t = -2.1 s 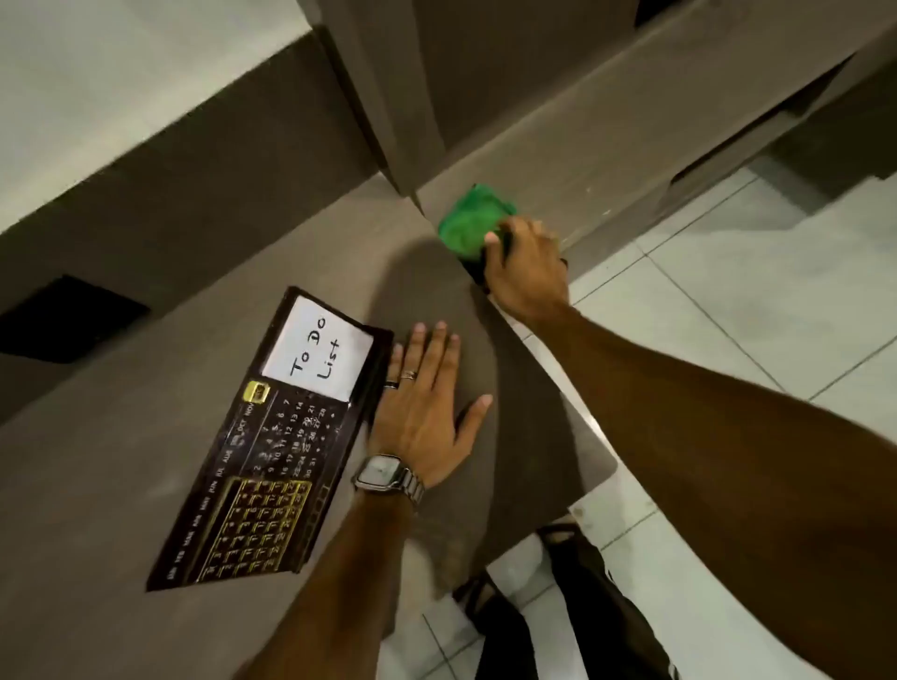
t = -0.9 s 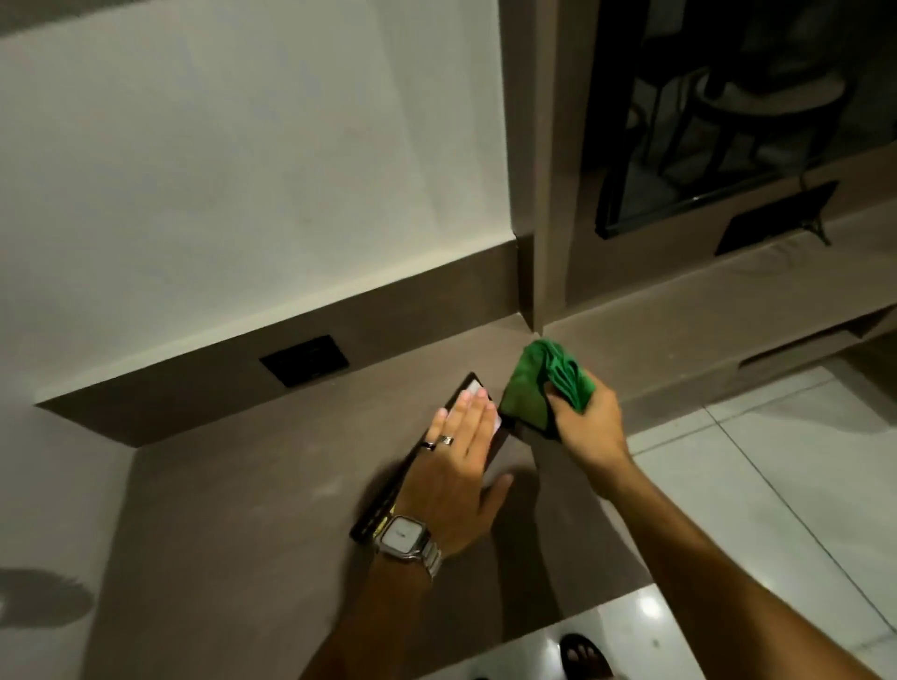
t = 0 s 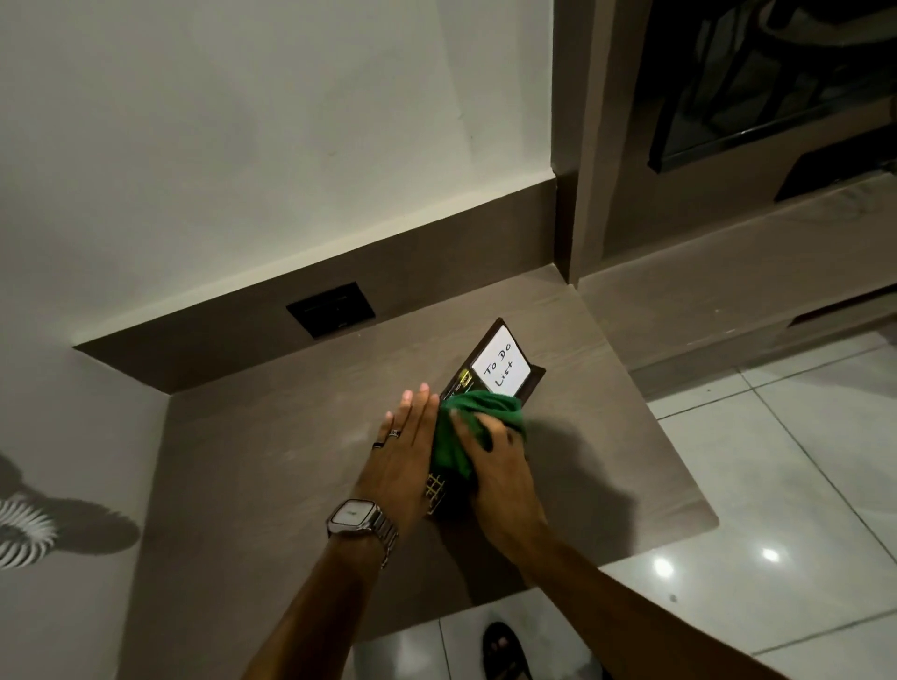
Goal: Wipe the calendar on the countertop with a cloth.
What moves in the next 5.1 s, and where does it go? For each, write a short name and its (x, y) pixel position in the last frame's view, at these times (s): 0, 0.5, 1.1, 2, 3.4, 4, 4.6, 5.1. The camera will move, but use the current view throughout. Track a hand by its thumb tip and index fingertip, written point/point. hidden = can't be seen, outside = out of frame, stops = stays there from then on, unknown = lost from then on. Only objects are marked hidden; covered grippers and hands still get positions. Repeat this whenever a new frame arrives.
green cloth: (474, 430) (488, 389) (466, 451) (513, 407) (469, 445) (501, 420) (544, 372) (516, 395)
left hand: (442, 482)/(429, 390) (416, 477)/(426, 387) (434, 481)/(430, 387) (425, 477)/(430, 387) (431, 489)/(427, 388) (406, 492)/(431, 386) (412, 481)/(428, 387) (422, 477)/(429, 383)
right hand: (462, 477)/(454, 410) (493, 437)/(472, 382) (483, 467)/(465, 416) (519, 440)/(484, 408) (485, 489)/(457, 429) (512, 450)/(485, 412) (534, 385)/(525, 364) (516, 417)/(504, 404)

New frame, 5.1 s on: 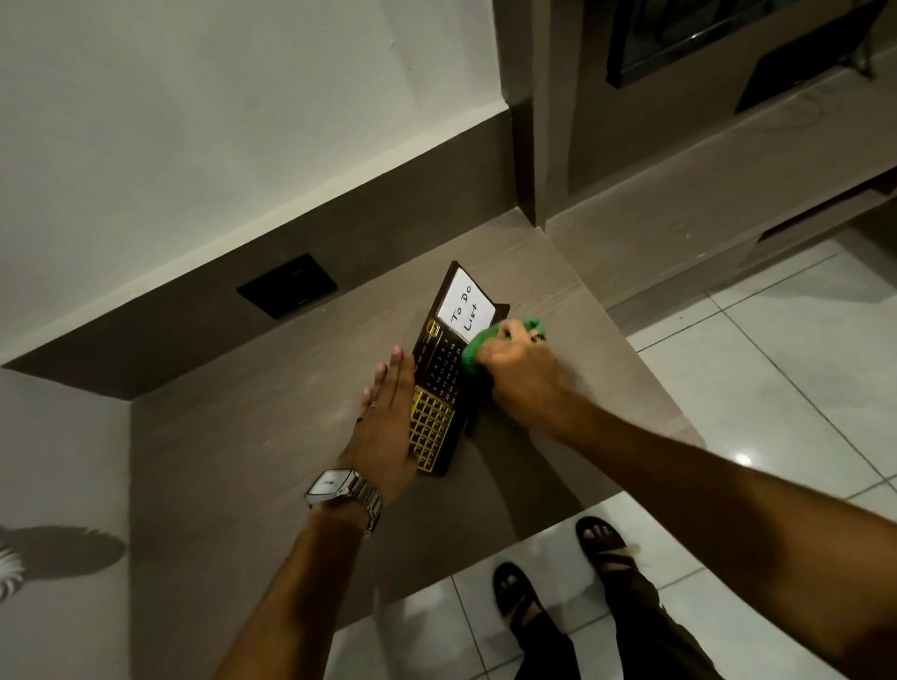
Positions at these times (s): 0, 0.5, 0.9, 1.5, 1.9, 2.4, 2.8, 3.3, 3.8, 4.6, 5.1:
green cloth: (495, 349) (507, 347) (518, 344) (496, 358) (466, 430) (499, 358) (493, 373) (523, 315) (531, 286) (483, 393) (485, 381)
right hand: (498, 371)/(483, 361) (471, 452)/(455, 438) (517, 333)/(515, 322) (497, 372)/(501, 344) (472, 432)/(457, 411) (506, 325)/(505, 326) (495, 373)/(524, 339) (520, 319)/(539, 306) (539, 322)/(542, 299) (492, 402)/(475, 381) (494, 388)/(474, 363)

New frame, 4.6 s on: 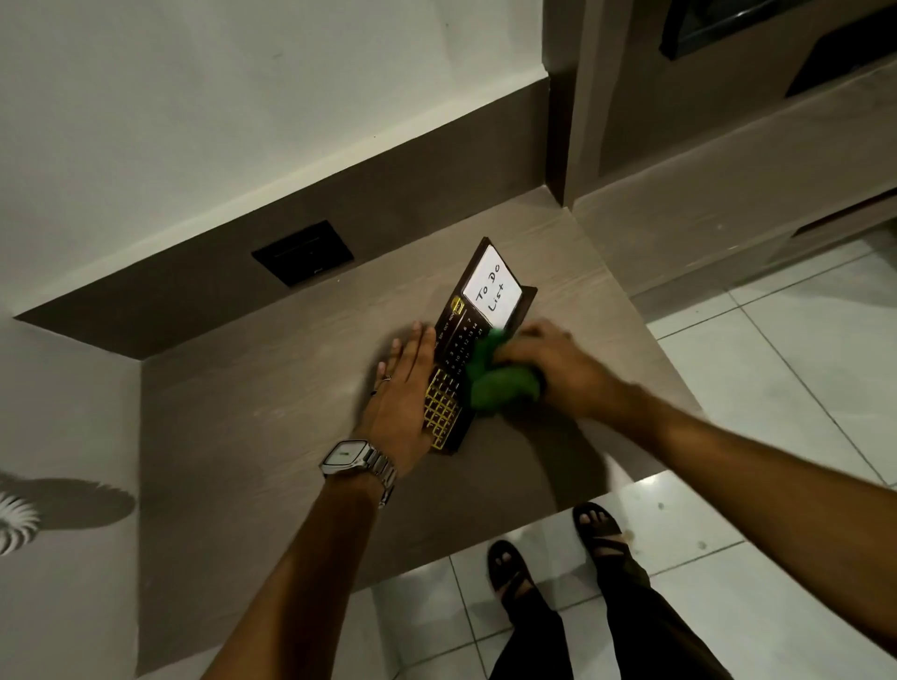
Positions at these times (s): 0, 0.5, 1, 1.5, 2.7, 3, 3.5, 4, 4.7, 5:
green cloth: (500, 376) (503, 363) (491, 393) (436, 510) (491, 339) (480, 321) (478, 297) (513, 364) (518, 347) (451, 388)
left hand: (430, 425)/(425, 323) (434, 434)/(427, 325) (433, 431)/(425, 324) (432, 431)/(426, 325) (433, 427)/(425, 325) (435, 427)/(434, 324) (439, 438)/(424, 321) (458, 434)/(428, 321) (433, 415)/(428, 320) (479, 402)/(452, 330)
right hand: (510, 386)/(493, 363) (512, 371)/(493, 345) (503, 410)/(484, 378) (453, 531)/(430, 505) (515, 366)/(484, 314) (501, 350)/(478, 297) (512, 318)/(470, 282) (524, 395)/(498, 349) (546, 369)/(527, 323) (467, 422)/(444, 369)

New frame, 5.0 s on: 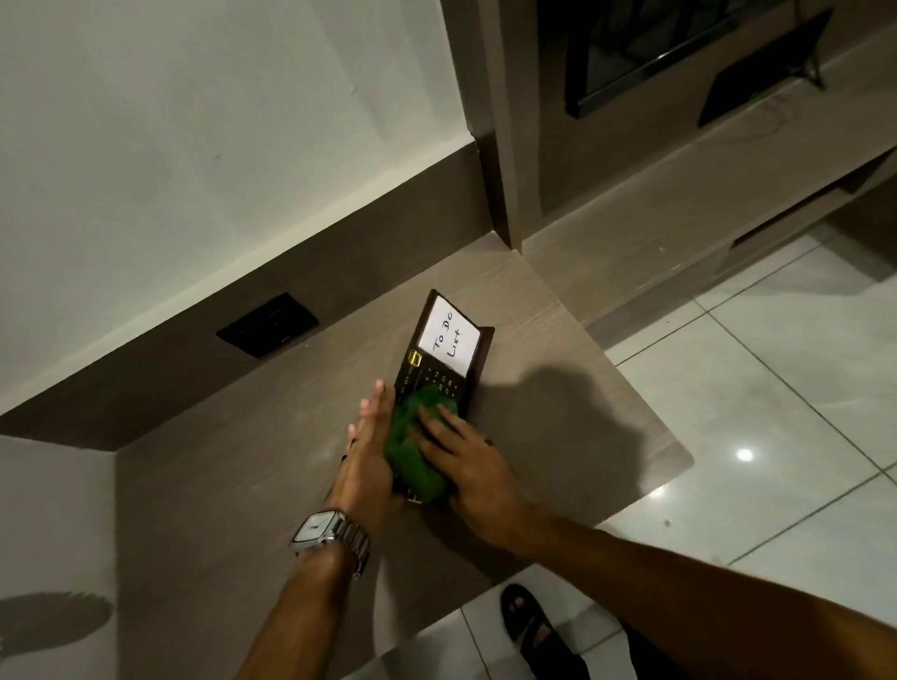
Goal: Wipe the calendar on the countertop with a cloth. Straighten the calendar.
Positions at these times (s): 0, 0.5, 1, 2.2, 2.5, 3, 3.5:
green cloth: (419, 444) (422, 462) (460, 446) (578, 283) (571, 281) (580, 286) (580, 286)
dark desk calendar with To Do List panel: (429, 394) (429, 394) (429, 394) (429, 394) (429, 394) (434, 401) (393, 415)
left hand: (446, 457)/(413, 387) (425, 450)/(379, 380) (415, 478)/(376, 381) (567, 413)/(538, 365) (567, 411)/(540, 365) (420, 398)/(402, 368) (296, 462)/(291, 455)
right hand: (441, 476)/(410, 426) (442, 491)/(403, 449) (476, 475)/(445, 440) (592, 326)/(572, 280) (585, 315)/(567, 275) (438, 295)/(426, 286) (455, 324)/(446, 333)

